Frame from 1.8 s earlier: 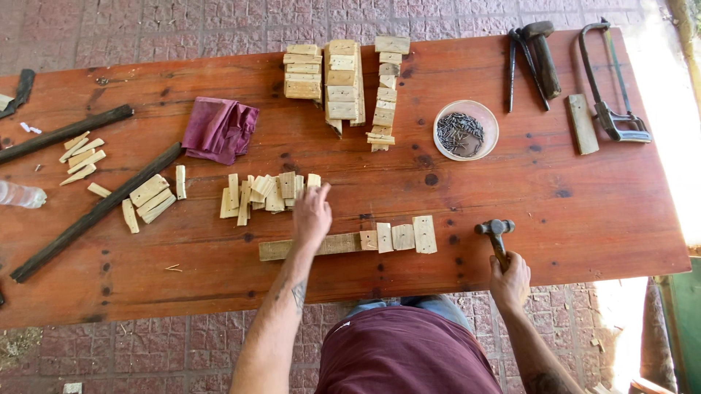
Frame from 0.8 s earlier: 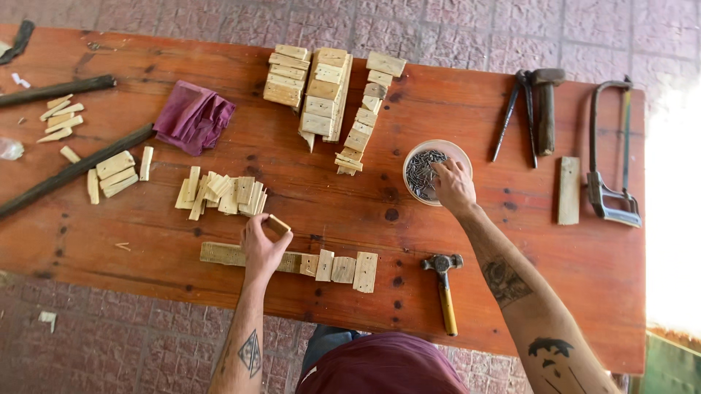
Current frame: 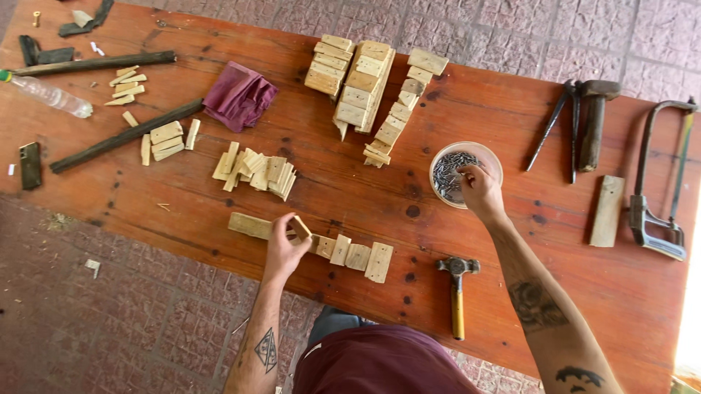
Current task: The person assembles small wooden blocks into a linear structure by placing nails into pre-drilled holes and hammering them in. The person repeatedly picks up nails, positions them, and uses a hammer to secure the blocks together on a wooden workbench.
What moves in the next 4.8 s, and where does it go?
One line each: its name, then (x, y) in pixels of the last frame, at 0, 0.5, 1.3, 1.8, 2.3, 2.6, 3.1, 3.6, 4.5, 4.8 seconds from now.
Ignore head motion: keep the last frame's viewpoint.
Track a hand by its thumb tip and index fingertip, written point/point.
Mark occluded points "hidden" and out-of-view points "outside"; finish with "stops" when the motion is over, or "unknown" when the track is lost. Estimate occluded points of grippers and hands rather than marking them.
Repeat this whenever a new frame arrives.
ball-peen hammer with yellow handle: (457, 285) (457, 285) (457, 285) (457, 285) (457, 285) (457, 285) (457, 285) (457, 285) (360, 258) (315, 259)
small tan wooden block: (300, 227) (313, 244) stops
small metal nail: (459, 173) (427, 224) (313, 241) (311, 240) (307, 241) (306, 241) (308, 242) (312, 245) (314, 244) (308, 242)
left hand: (309, 240)/(289, 215) (311, 257)/(321, 231) (303, 258)/(313, 232) (305, 245)/(307, 241) stops
right hand: (461, 178)/(459, 168) (425, 225)/(424, 215) (312, 244)/(317, 239) (317, 247)/(317, 245) (308, 246)/(308, 243) (306, 247)/(305, 245) (309, 250)/(308, 245) (409, 266)/(413, 262) (356, 275)/(360, 285) (308, 276)/(321, 280)

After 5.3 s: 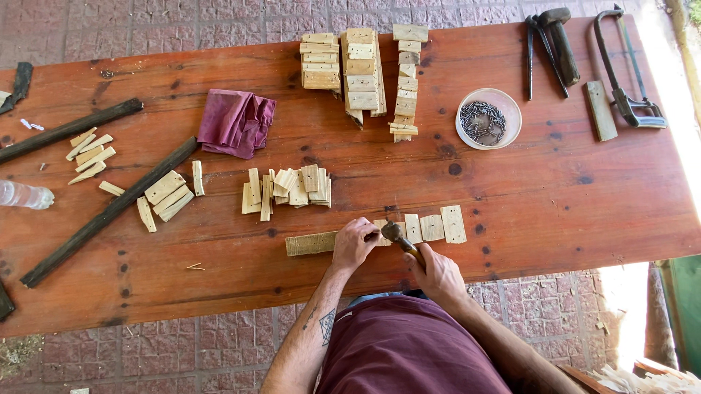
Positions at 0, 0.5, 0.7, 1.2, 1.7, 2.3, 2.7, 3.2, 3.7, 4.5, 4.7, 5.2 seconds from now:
ball-peen hammer with yellow handle: (401, 241) (401, 238) (408, 236) (407, 238) (396, 236) (397, 246) (399, 251) (419, 235) (462, 228) (502, 242) (500, 242) (506, 233)
small greyish wooden block: (310, 178) (310, 178) (310, 178) (310, 178) (310, 178) (310, 178) (310, 178) (310, 178) (310, 178) (310, 178) (309, 178) (363, 237)
left hand: (379, 236)/(379, 235) (379, 236)/(378, 236) (379, 240)/(378, 233) (383, 250)/(376, 220) (383, 252)/(375, 222) (384, 250)/(376, 221) (382, 250)/(376, 221) (382, 253)/(377, 223) (381, 240)/(381, 235) (308, 193)/(306, 156) (310, 195)/(307, 160) (365, 261)/(363, 226)
right hand: (406, 259)/(418, 261) (405, 258)/(417, 258) (412, 253)/(420, 256) (411, 256)/(418, 256) (405, 260)/(412, 258) (404, 262)/(413, 259) (412, 265)/(414, 259) (420, 255)/(428, 254) (458, 245)/(462, 249) (494, 256)/(504, 259) (492, 257)/(503, 259) (495, 247)/(511, 247)

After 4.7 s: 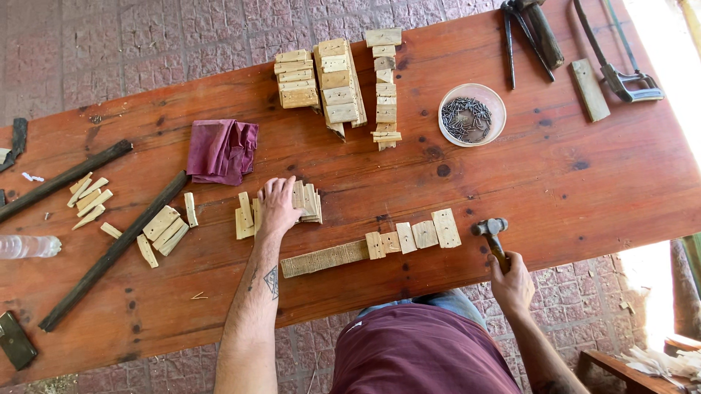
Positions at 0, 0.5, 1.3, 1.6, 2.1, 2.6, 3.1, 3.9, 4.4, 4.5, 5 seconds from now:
round plastic tub of nails: (472, 115) (472, 115) (472, 115) (472, 115) (464, 144) (458, 156) stops
small greyish wooden block: (297, 194) (355, 248) stops
small metal nail: hidden hidden hidden hidden hidden hidden hidden hidden (461, 149) (462, 150) (439, 173)
left hand: (300, 211)/(293, 177) (359, 272)/(354, 237) (358, 246)/(348, 227) (333, 243)/(336, 238) stops
right hand: (489, 254)/(502, 254) (491, 243)/(508, 240) (491, 243)/(508, 240) (497, 198)/(510, 189) (449, 174)/(446, 166) (468, 148)/(466, 139) (463, 156)/(458, 150) (451, 156)/(449, 144) (460, 153)/(461, 148) (464, 154)/(465, 148) (442, 169)/(440, 162)

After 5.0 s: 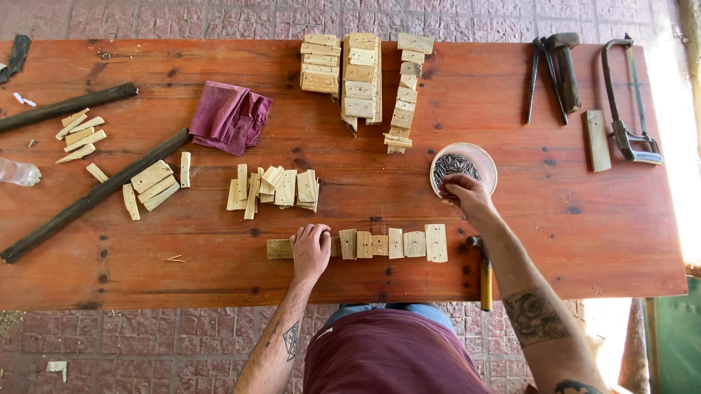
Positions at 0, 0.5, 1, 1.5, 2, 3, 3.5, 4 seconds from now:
ball-peen hammer with yellow handle: (484, 263) (484, 263) (484, 263) (484, 263) (484, 263) (485, 258) (497, 259) (412, 264)
small metal nail: (442, 188) (369, 227) (348, 241) (337, 241) (342, 242) (347, 245) stops
left hand: (326, 234)/(329, 233) (349, 263)/(341, 231) (339, 251)/(339, 239) (345, 257)/(340, 247) (347, 252)/(346, 249) (349, 251)/(347, 245) stops
right hand: (446, 185)/(445, 178) (374, 229)/(371, 224) (352, 249)/(352, 244) (349, 253)/(348, 251) (354, 251)/(352, 251) (480, 270)/(493, 265) (494, 275)/(502, 277) (418, 284)/(416, 291)

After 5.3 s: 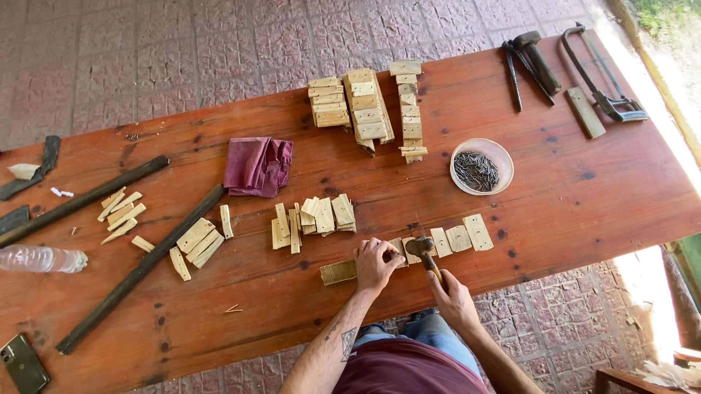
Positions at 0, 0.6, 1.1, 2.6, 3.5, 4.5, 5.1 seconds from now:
ball-peen hammer with yellow handle: (426, 256) (423, 260) (416, 256) (415, 271) (411, 265) (440, 261) (440, 259)
left hand: (401, 257)/(396, 256) (401, 270)/(386, 239) (400, 271)/(388, 239) (401, 273)/(389, 242) (402, 269)/(386, 240) (418, 264)/(412, 239) (415, 266)/(415, 239)
right hand: (429, 275)/(438, 293) (425, 279)/(434, 296) (419, 274)/(424, 284) (421, 290)/(426, 286) (417, 285)/(421, 290) (444, 281)/(443, 292) (443, 277)/(443, 286)

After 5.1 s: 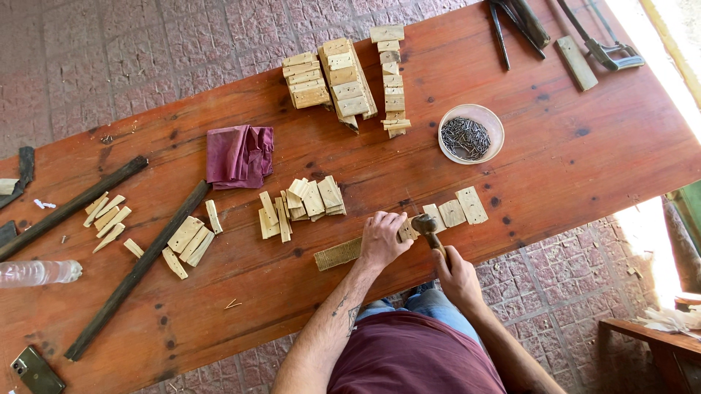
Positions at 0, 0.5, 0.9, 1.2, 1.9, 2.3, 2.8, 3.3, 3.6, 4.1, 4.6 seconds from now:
ball-peen hammer with yellow handle: (430, 234) (431, 234) (427, 236) (421, 235) (438, 228) (440, 235) (430, 229) (425, 234) (453, 224) (454, 229) (475, 227)
left hand: (408, 242)/(405, 215) (409, 244)/(405, 215) (409, 244)/(402, 214) (409, 245)/(403, 215) (415, 244)/(407, 210) (420, 240)/(414, 217) (417, 246)/(402, 208) (411, 247)/(402, 215) (424, 242)/(413, 206) (437, 239)/(431, 203) (450, 233)/(442, 203)
right hand: (435, 251)/(436, 260) (435, 252)/(437, 263) (431, 255)/(433, 262) (425, 254)/(431, 259) (440, 246)/(446, 255) (441, 252)/(447, 262) (436, 247)/(441, 257) (425, 254)/(430, 262) (455, 243)/(456, 255) (454, 245)/(458, 257) (477, 242)/(478, 252)

